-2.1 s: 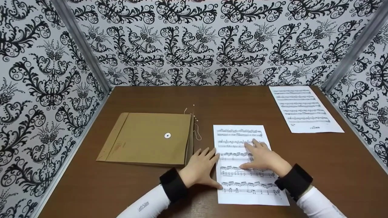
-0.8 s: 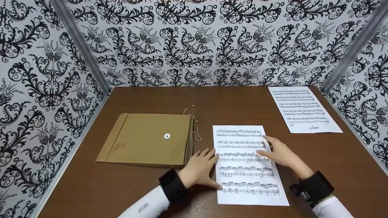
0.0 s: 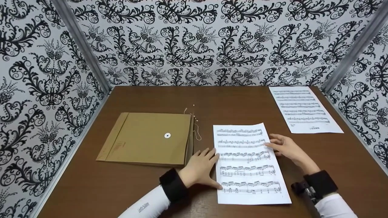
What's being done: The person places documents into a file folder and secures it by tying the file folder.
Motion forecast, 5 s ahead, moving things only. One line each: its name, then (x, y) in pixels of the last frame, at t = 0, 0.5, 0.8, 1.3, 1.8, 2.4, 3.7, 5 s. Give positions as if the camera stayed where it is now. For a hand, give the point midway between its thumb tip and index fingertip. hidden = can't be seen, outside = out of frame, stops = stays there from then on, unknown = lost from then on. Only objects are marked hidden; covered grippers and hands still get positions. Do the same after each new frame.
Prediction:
white sheet music page: (246, 162) (246, 161) (246, 161) (246, 160) (247, 156) (250, 148) (248, 143) (242, 137)
right hand: (269, 140) (265, 145) (266, 147) (267, 146) (269, 144) (272, 140) (272, 136) (274, 133)

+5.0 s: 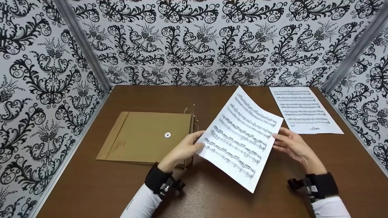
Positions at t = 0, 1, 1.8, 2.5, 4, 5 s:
white sheet music page: (242, 137) (235, 145) (236, 147) (239, 135) (230, 132) (234, 140)
left hand: (209, 140) (201, 140) (201, 141) (202, 136) (203, 134) (202, 139)

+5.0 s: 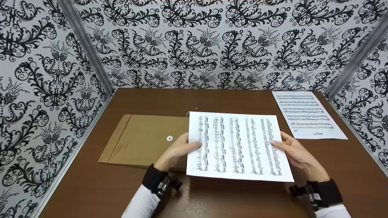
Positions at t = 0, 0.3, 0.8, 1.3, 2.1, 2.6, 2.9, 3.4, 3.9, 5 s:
white sheet music page: (236, 145) (238, 147) (238, 146) (237, 139) (232, 136) (233, 139) (231, 139) (227, 139) (228, 139) (224, 139)
left hand: (205, 143) (206, 144) (205, 144) (193, 134) (192, 141) (196, 145) (194, 145) (191, 144) (188, 144) (188, 144)
right hand: (272, 139) (269, 141) (266, 144) (263, 137) (258, 131) (257, 132) (254, 132) (251, 133) (251, 134) (244, 139)

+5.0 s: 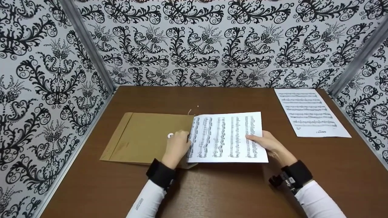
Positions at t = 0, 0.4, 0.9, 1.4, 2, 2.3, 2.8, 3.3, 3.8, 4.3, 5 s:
white sheet music page: (226, 137) (224, 139) (221, 141) (220, 141) (217, 140) (214, 140) (211, 139) (209, 139) (207, 138) stops
right hand: (246, 137) (244, 139) (243, 142) (239, 140) (232, 137) (227, 137) (221, 137) (215, 135) (211, 135) (208, 135) (207, 134)

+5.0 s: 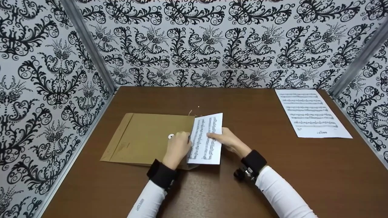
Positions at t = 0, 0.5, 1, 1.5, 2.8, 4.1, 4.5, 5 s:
white sheet music page: (206, 139) (206, 140) (206, 140) (205, 140) (200, 138) (198, 139) stops
right hand: (208, 135) (211, 135) (219, 136) (218, 138) (209, 137) (205, 137) stops

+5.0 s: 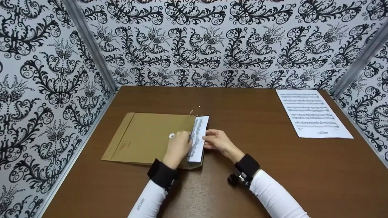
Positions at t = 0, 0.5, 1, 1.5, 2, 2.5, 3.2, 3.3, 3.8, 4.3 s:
right hand: (204, 137) (201, 138) (197, 138) (196, 138) (193, 139) (191, 138) (190, 139) stops

